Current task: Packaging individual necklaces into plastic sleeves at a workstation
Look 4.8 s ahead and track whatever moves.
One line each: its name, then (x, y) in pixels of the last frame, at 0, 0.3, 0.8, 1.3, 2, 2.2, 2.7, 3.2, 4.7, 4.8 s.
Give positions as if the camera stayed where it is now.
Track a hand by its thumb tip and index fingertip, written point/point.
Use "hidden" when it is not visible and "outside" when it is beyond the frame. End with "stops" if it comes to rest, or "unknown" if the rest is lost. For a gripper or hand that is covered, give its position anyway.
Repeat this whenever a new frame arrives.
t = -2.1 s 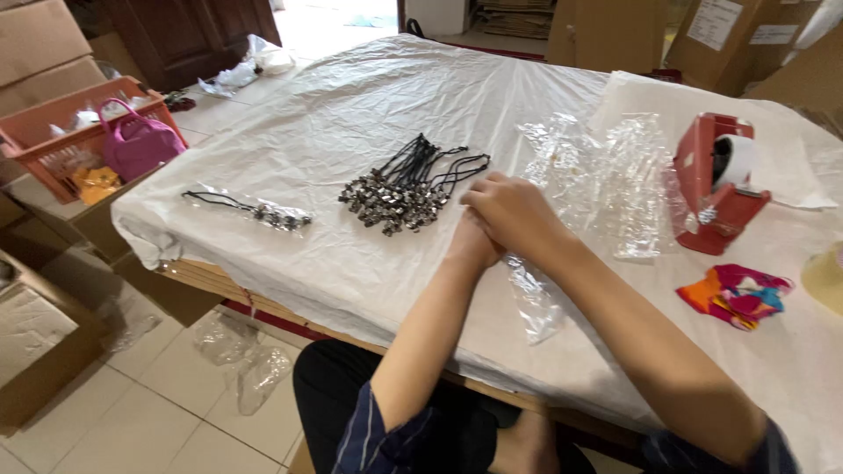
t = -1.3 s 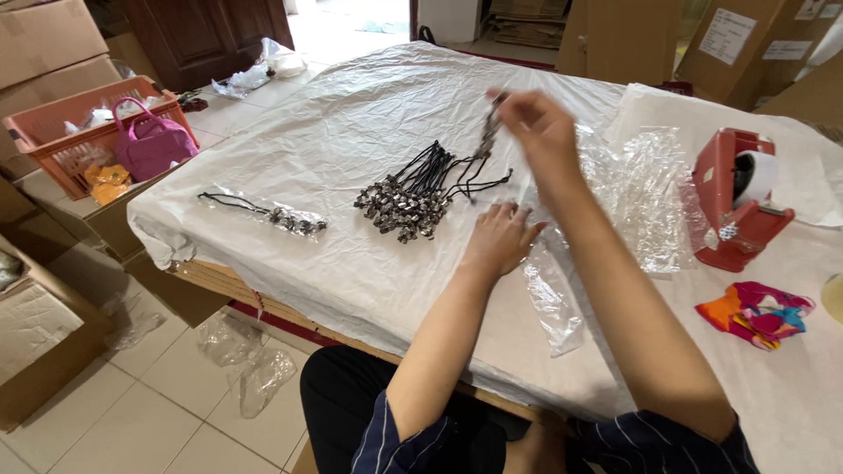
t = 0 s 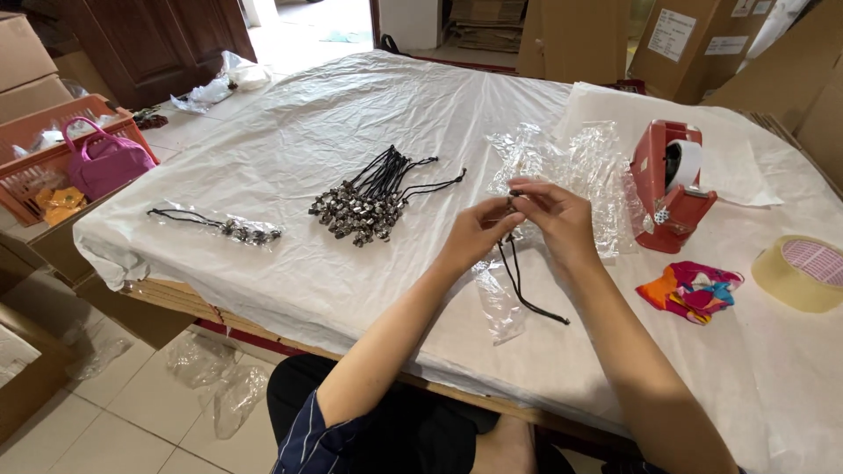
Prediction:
black cord necklace with metal beads: (510, 224) (492, 213) (466, 212) (463, 222) (491, 221) (494, 220) (521, 229) (493, 234) (513, 226) (522, 216)
long clear plastic sleeve: (498, 296) (498, 296) (498, 296) (498, 296) (498, 296) (498, 296) (498, 296) (487, 257) (500, 236) (506, 230)
left hand: (526, 217)/(522, 199) (498, 198)/(502, 193) (444, 174)/(458, 178) (435, 175)/(448, 184) (494, 199)/(508, 199) (498, 205)/(508, 195) (481, 198)/(482, 193) (473, 232)/(467, 207) (490, 254)/(491, 221) (486, 251)/(492, 233)
right hand: (510, 200)/(515, 185) (526, 191)/(508, 192) (475, 233)/(469, 227) (470, 236)/(466, 226) (509, 204)/(514, 185) (499, 210)/(485, 198) (520, 199)/(505, 202) (491, 234)/(486, 245) (515, 226)/(509, 237) (523, 214)/(516, 225)

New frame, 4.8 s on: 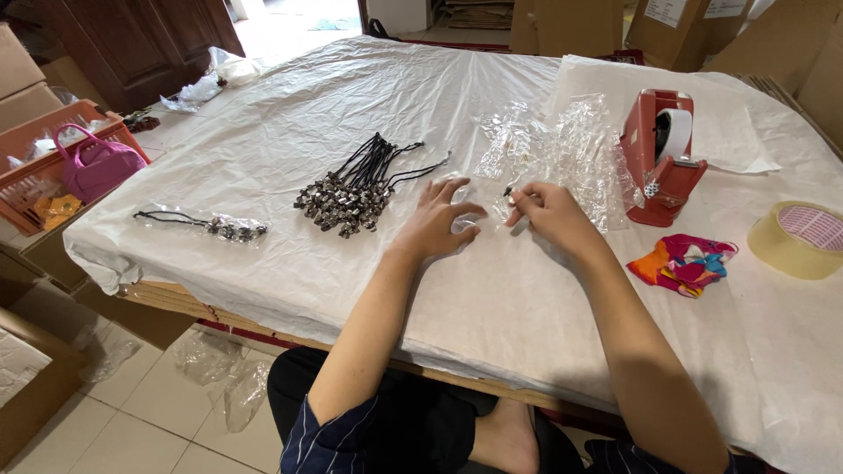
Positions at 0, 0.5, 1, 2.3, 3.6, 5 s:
long clear plastic sleeve: (485, 211) (490, 200) (483, 177) (467, 183) (461, 175) (456, 174)
left hand: (478, 234)/(483, 216) (487, 242)/(479, 223) (454, 186)/(456, 173) (464, 180)/(453, 167) (480, 200)/(484, 189) (487, 199)/(487, 190)
right hand: (512, 194)/(506, 206) (512, 187)/(513, 198) (517, 184)/(513, 193) (496, 204)/(494, 200) (487, 199)/(504, 192) (487, 199)/(491, 191)

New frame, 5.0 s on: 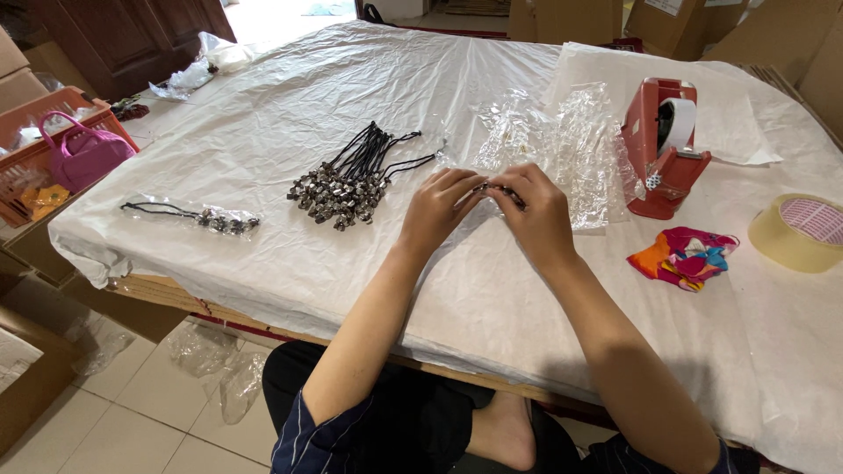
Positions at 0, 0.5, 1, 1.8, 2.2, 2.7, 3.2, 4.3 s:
long clear plastic sleeve: (457, 165) (460, 163) (447, 156) (444, 160) (444, 161) (442, 159) (439, 159) (463, 168)
left hand: (486, 190)/(487, 180) (490, 194)/(489, 183) (467, 183)/(469, 174) (473, 192)/(471, 185) (478, 192)/(475, 182) (474, 191)/(471, 182) (480, 198)/(476, 183) (486, 209)/(487, 184)

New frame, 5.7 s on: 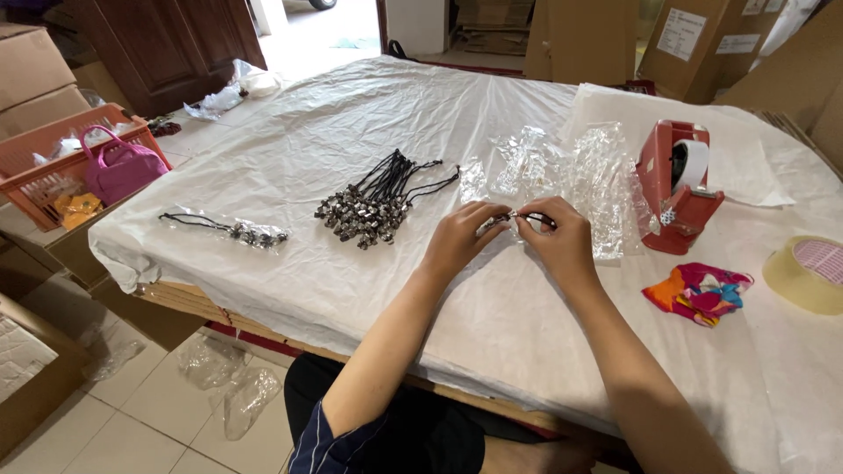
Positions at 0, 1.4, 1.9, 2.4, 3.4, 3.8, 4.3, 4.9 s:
black cord necklace with metal beads: (520, 216) (510, 216) (513, 225) (515, 218) (580, 116) (539, 149) (583, 51) (570, 145)
long clear plastic sleeve: (479, 191) (477, 189) (477, 190) (481, 189) (539, 184) (521, 205) (562, 172) (522, 256)
left hand: (507, 226)/(510, 211) (502, 220)/(503, 195) (508, 235)/(512, 195) (508, 228)/(507, 190) (491, 210)/(467, 174) (508, 229)/(480, 174) (506, 206)/(482, 156) (523, 226)/(532, 202)
right hand: (516, 220)/(517, 214) (512, 216)/(512, 209) (512, 223)/(511, 220) (509, 222)/(511, 209) (596, 105)/(597, 82) (545, 126)/(541, 115) (599, 15)/outside (578, 106)/(584, 87)

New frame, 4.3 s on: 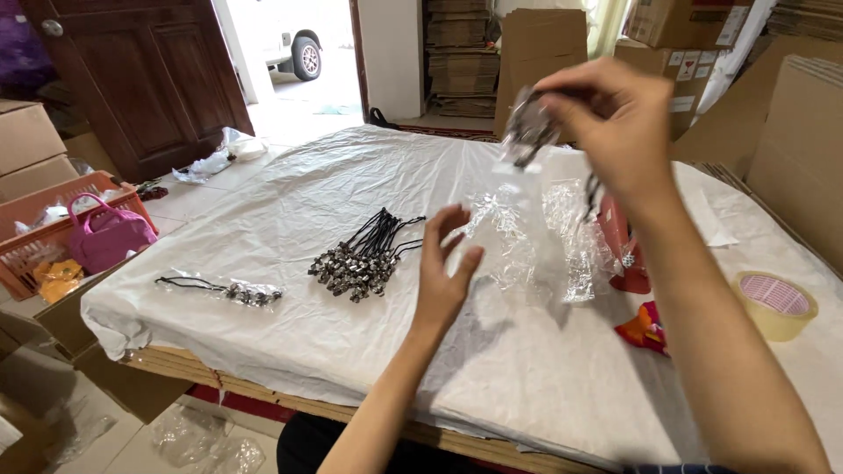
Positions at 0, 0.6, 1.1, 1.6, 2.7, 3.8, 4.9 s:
black cord necklace with metal beads: (529, 125) (528, 196) (509, 227) (493, 218) (498, 261) (471, 257) (477, 266)
long clear plastic sleeve: (524, 217) (498, 291) (506, 308) (495, 313) (492, 368) (500, 368) (482, 371)
left hand: (481, 247)/(459, 207) (498, 266)/(504, 245) (518, 329)/(519, 275) (498, 259)/(495, 237) (481, 273)/(483, 267) (474, 259)/(471, 251) (483, 269)/(478, 262)
right hand: (538, 100)/(542, 83) (532, 165)/(534, 151) (513, 198)/(510, 186) (504, 201)/(497, 187) (495, 272)/(483, 260) (466, 251)/(462, 244) (482, 258)/(477, 248)

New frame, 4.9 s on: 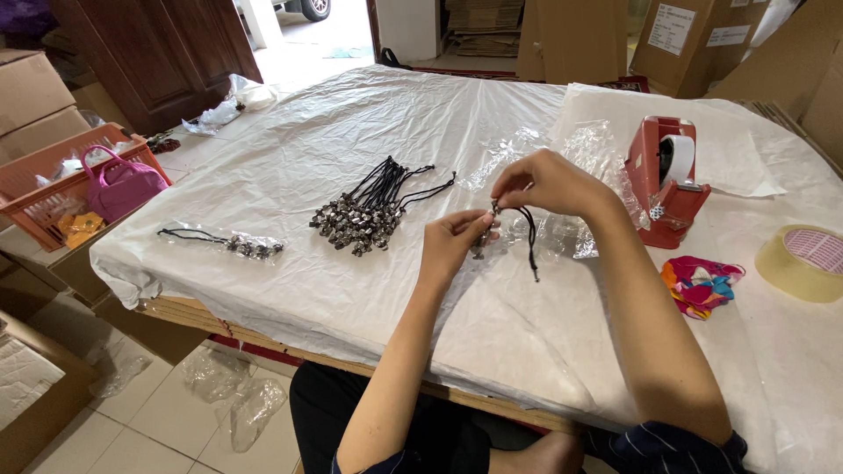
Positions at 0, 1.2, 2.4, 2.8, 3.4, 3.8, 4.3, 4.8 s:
black cord necklace with metal beads: (493, 216) (479, 215) (484, 232) (482, 231) (488, 224) (454, 195) (440, 108) (422, 133)
long clear plastic sleeve: (494, 323) (487, 325) (505, 329) (501, 326) (511, 330) (481, 290) (468, 217) (430, 212)
left hand: (498, 219)/(493, 212) (488, 215)/(483, 197) (496, 214)/(499, 207) (489, 214)/(493, 206) (500, 224)/(501, 214) (468, 180)/(465, 169) (438, 74)/(439, 64) (433, 101)/(430, 93)
right hand: (498, 207)/(493, 196) (484, 192)/(477, 184) (487, 208)/(477, 207) (504, 186)/(497, 177) (491, 169)/(489, 163) (495, 143)/(498, 134) (425, 187)/(439, 187) (417, 175)/(422, 164)

